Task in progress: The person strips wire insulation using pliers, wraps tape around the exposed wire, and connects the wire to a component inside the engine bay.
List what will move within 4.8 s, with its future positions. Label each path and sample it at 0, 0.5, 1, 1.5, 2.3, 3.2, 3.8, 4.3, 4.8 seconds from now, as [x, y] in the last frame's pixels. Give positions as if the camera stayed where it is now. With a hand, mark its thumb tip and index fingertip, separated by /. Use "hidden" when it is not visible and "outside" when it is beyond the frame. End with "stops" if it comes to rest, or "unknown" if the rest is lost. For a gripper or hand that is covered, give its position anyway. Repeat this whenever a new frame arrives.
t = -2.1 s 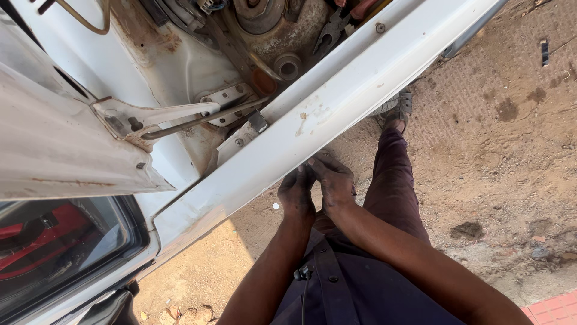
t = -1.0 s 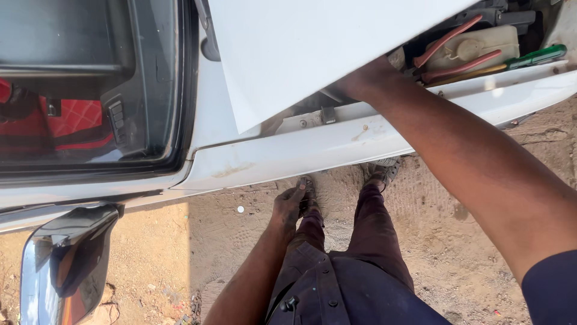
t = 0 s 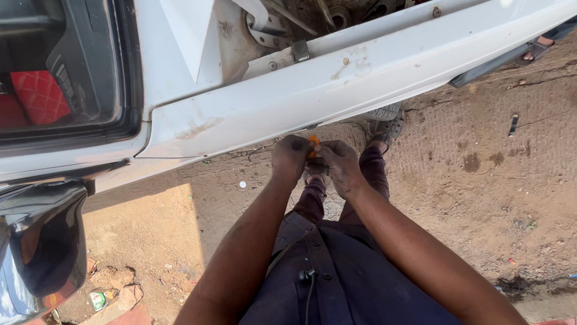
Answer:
small orange indicator lamp: [313, 145] [317, 136] [317, 131] [318, 131] [309, 130] [295, 107] stops
left hand: [313, 145]/[306, 145] [304, 140]/[310, 142] [308, 137]/[311, 136] [310, 139]/[314, 138] [307, 134]/[311, 141] [335, 5]/[325, 6] outside outside [289, 3]/outside
right hand: [318, 146]/[318, 145] [321, 138]/[321, 132] [320, 134]/[320, 129] [323, 135]/[323, 132] [323, 137]/[327, 136] outside outside outside outside

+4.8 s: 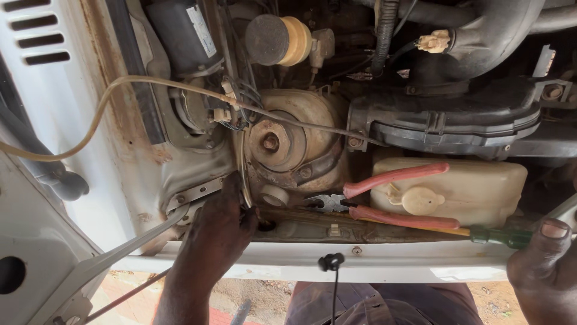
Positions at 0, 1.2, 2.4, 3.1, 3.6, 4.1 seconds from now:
red-handled pliers: [361, 200] [361, 200] [361, 200] [342, 211] outside outside
roll of whitish tape: [273, 196] [273, 196] [252, 216] [218, 299] [286, 300] [373, 290]
left hand: [250, 210]/[238, 174] [255, 217]/[242, 187] [247, 249]/[235, 230] outside/[201, 321] outside/[269, 316] outside/[348, 297]
right hand: [549, 230]/[544, 206] [552, 249]/outside [548, 265]/outside [332, 254]/[335, 225] outside outside

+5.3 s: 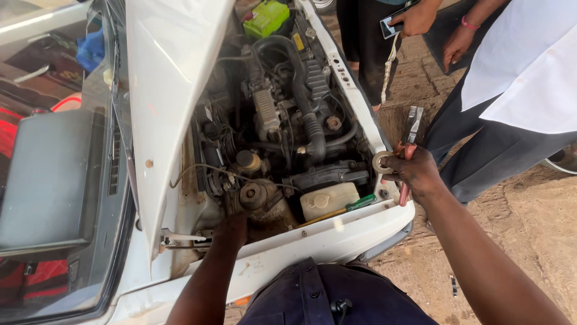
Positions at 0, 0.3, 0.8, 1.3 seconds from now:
red-handled pliers: [408, 152] [407, 123] [411, 90] [411, 70]
roll of whitish tape: [384, 162] [387, 133] [391, 103] [389, 81]
left hand: [240, 226]/[244, 219] [241, 223]/[243, 216] [266, 239]/[259, 231] [280, 230]/[261, 232]
right hand: [385, 159]/[389, 155] [385, 129]/[388, 130] [389, 101]/[394, 99] [392, 74]/[394, 76]

